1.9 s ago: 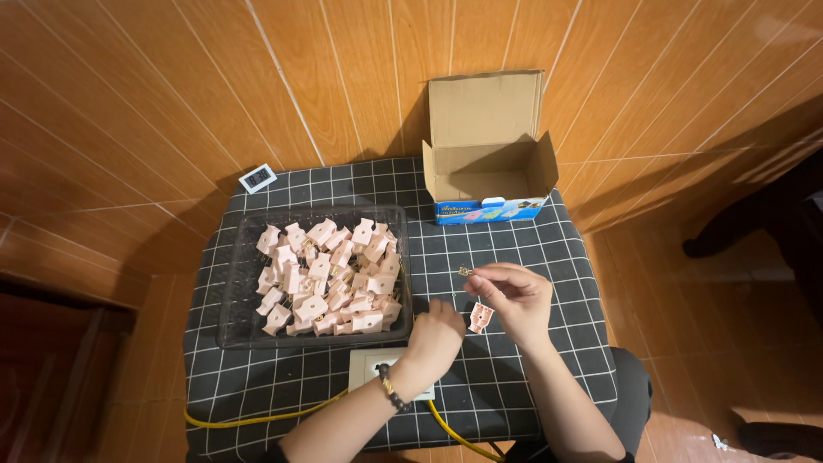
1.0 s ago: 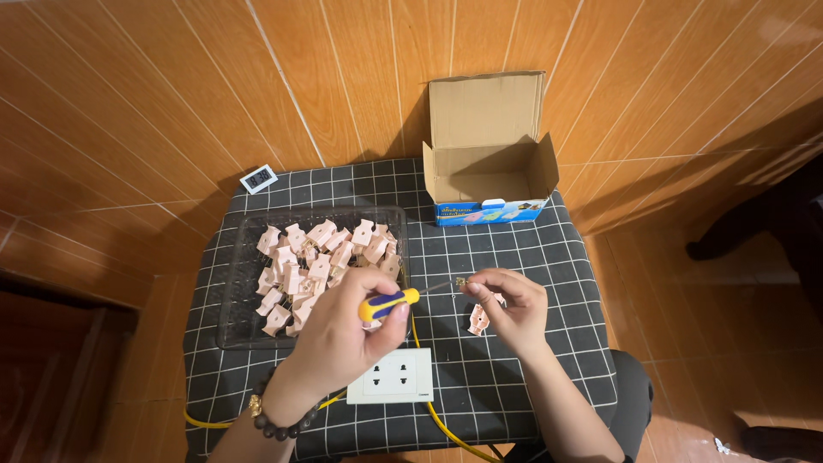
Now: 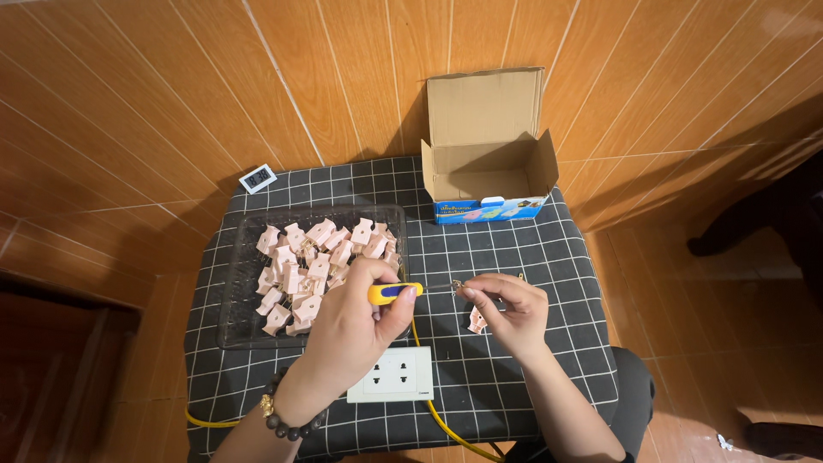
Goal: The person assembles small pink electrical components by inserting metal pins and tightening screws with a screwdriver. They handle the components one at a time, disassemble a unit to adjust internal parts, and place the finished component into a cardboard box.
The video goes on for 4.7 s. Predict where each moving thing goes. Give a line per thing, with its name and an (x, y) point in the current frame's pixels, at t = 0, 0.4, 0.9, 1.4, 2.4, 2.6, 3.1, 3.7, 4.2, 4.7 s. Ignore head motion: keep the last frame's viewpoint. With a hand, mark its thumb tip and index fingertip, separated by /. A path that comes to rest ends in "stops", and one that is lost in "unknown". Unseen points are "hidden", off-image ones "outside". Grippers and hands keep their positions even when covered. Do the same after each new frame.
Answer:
yellow and blue screwdriver: (410, 292) (423, 293) (433, 285) (434, 285) hidden hidden (429, 287) hidden hidden (429, 300)
left hand: (410, 296)/(389, 287) (437, 307)/(418, 287) (466, 288)/(422, 280) (458, 293)/(408, 293) (432, 308)/(454, 300) (459, 292)/(426, 285) (468, 296)/(457, 245) (463, 301)/(450, 247) (469, 304)/(456, 238) (468, 314)/(473, 248)

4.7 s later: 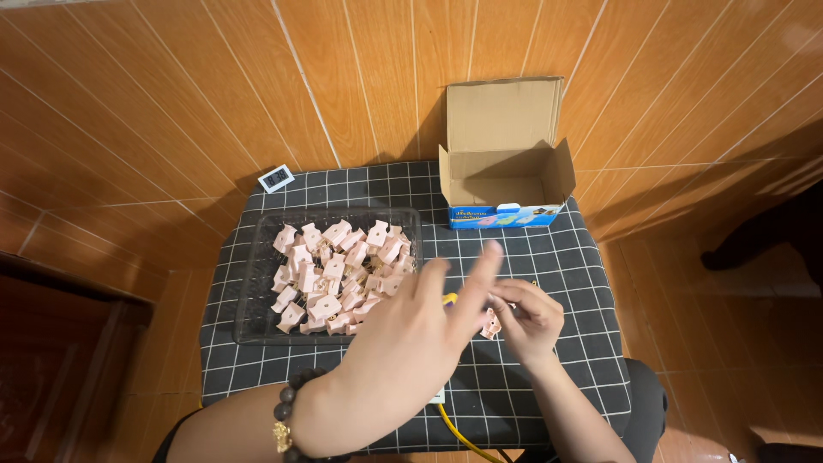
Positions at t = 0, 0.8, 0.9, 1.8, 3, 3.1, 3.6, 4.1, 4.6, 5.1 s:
yellow and blue screwdriver: (449, 300) (446, 301) (453, 304) (434, 297) (469, 326) stops
pink plug base shell: hidden hidden hidden (506, 295) (506, 295) (506, 293) (494, 275) (491, 305) stops
brass plug pin: hidden hidden hidden (515, 259) (484, 273) (479, 276) (475, 279) (481, 294) stops
left hand: (485, 315)/(494, 249) (446, 308)/(483, 247) (441, 318)/(500, 263) (431, 315)/(443, 286) (475, 288)/(482, 272) (472, 280)/(474, 269) (468, 276)/(470, 274) (476, 292)/(483, 283) (468, 292)/(479, 292) (466, 298)/(472, 305)
right hand: (489, 296)/(490, 291) (487, 297)/(490, 291) (491, 296)/(492, 294) (521, 264)/(523, 261) (491, 279)/(498, 260) (500, 291)/(507, 270) (486, 285)/(484, 280) (479, 310)/(490, 324) stops

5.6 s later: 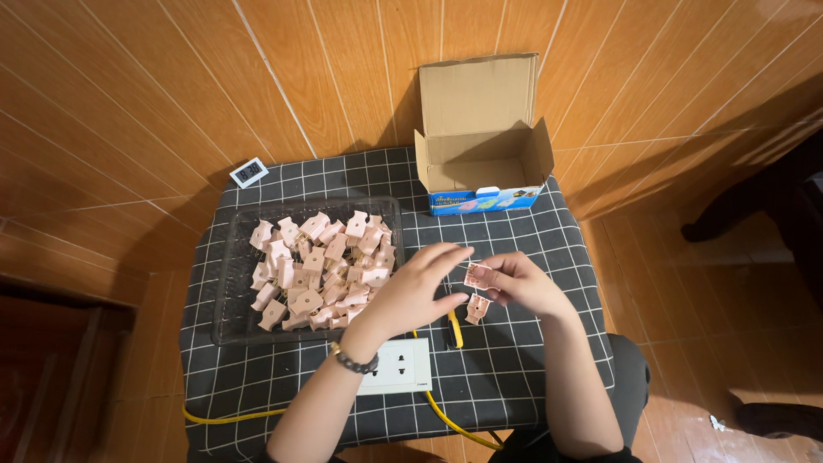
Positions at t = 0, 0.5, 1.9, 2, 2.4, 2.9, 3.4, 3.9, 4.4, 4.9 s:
yellow and blue screwdriver: (453, 316) (453, 316) (470, 338) (464, 331) (407, 298) (420, 297) (424, 291) (430, 290) (434, 293) (436, 296)
brass plug pin: hidden hidden (496, 257) (490, 256) (478, 270) (468, 272) stops
left hand: (462, 294)/(471, 251) (474, 281)/(480, 258) (454, 334)/(462, 324) (462, 333)/(454, 326) (397, 305)/(392, 292) (417, 311)/(407, 291) (439, 300)/(416, 276) (451, 306)/(422, 290) (451, 305)/(430, 286) (453, 312)/(425, 306)
right hand: (472, 269)/(477, 289) (493, 251)/(493, 265) (500, 246)/(499, 231) (499, 253)/(494, 232) (485, 277)/(492, 270) (487, 280)/(491, 275) (484, 280)/(482, 282) stops

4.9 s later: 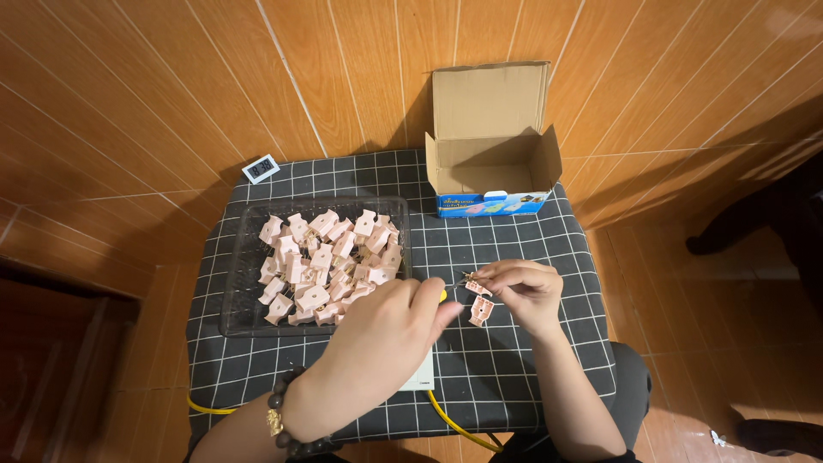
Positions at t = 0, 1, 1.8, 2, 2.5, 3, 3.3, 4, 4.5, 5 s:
yellow and blue screwdriver: (442, 295) (451, 294) (442, 295) (441, 295) (443, 303) (447, 318) stops
brass plug pin: (469, 275) (473, 277) (493, 281) (494, 284) (484, 288) (482, 294) (473, 296) (485, 337) (455, 294) (460, 293)
left hand: (458, 313)/(430, 306) (424, 303)/(429, 318) (438, 322)/(434, 296) (473, 338)/(449, 308) (478, 306)/(474, 282) (479, 303)/(478, 289) (467, 284)/(474, 271) (477, 311)/(480, 315) (451, 293)/(454, 294) (450, 292)/(453, 295)
right hand: (488, 284)/(488, 289) (494, 284)/(496, 287) (498, 286)/(505, 287) (500, 287)/(507, 292) (499, 295)/(501, 297) (486, 297)/(504, 305) (480, 297)/(490, 271) (478, 329)/(458, 303) (480, 270)/(486, 255) (476, 291)/(485, 274)

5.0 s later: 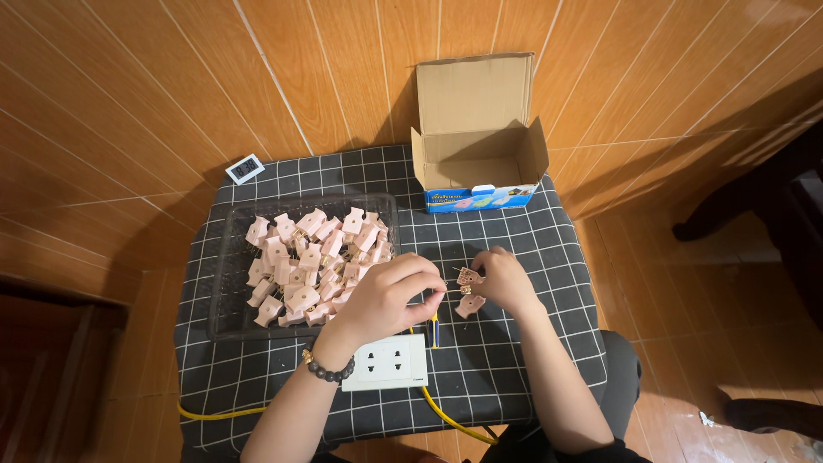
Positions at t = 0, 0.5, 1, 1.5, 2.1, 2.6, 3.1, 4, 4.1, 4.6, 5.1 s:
pink plug base shell: (471, 277) (453, 273) (450, 278) (451, 279) (453, 278) (455, 274) (465, 260) (457, 277) stops
pink plug cover shell: (469, 306) (469, 306) (469, 306) (469, 306) (469, 306) (469, 306) (477, 304) (456, 275) stops
brass plug pin: (460, 269) (449, 276) (432, 286) (432, 287) (432, 285) (434, 281) (444, 261) hidden hidden hidden hidden
brass plug pin: (450, 291) (437, 271) (431, 276) (432, 276) (432, 275) (434, 270) (447, 253) hidden hidden hidden hidden
left hand: (440, 290)/(443, 293) (430, 279)/(430, 283) (418, 287)/(417, 287) (418, 286)/(414, 288) (414, 284)/(413, 288) (427, 298)/(427, 296) (476, 325)/(467, 299) (451, 292)/(457, 264) (450, 289)/(457, 263) (447, 286)/(455, 271) (436, 286)/(450, 277)
right hand: (468, 287)/(476, 269) (451, 289)/(451, 261) (450, 297)/(445, 269) (448, 297)/(445, 270) (448, 296)/(446, 268) (448, 291)/(449, 264) (456, 279)/(462, 252) (454, 295)/(454, 261) (452, 293)/(452, 261) (448, 296)/(451, 261) (464, 265)/(442, 266)

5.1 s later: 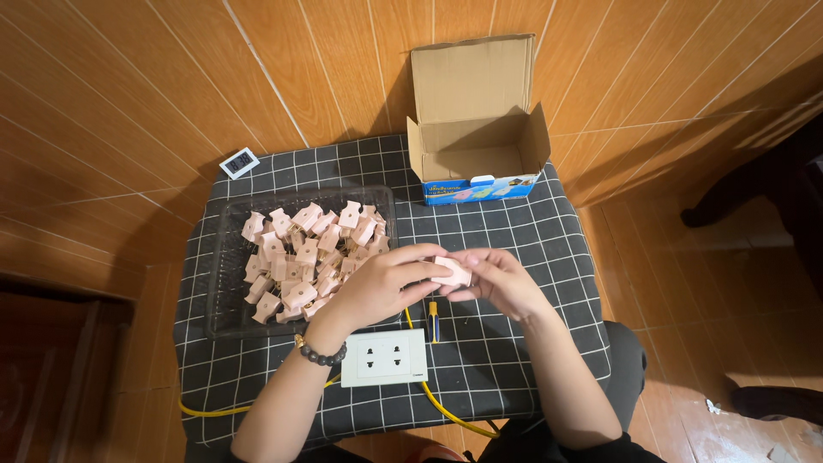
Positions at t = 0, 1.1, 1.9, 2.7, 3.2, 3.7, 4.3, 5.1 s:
pink plug base shell: (451, 274) (445, 275) (446, 271) (475, 244) (486, 232) (467, 242) (454, 249) (474, 236)
pink plug cover shell: (451, 271) (445, 273) (445, 269) (475, 243) (486, 231) (467, 241) (454, 248) (474, 235)
brass plug pin: hidden hidden (419, 273) (465, 220) (481, 209) (460, 223) (464, 220) (469, 215)
brass plug pin: hidden hidden (422, 261) (476, 216) (492, 209) (470, 222) (474, 218) (479, 214)
left hand: (435, 283)/(450, 274) (428, 286)/(443, 258) (442, 289)/(442, 245) (446, 254)/(444, 243) (461, 330)/(463, 333) (450, 278)/(456, 270) (449, 250)/(451, 248) (441, 273)/(444, 276)
right hand: (465, 260)/(442, 261) (456, 263)/(444, 268) (445, 283)/(445, 260) (475, 242)/(472, 235) (484, 233)/(482, 228) (462, 255)/(464, 238) (445, 263)/(452, 246) (471, 238)/(472, 232)

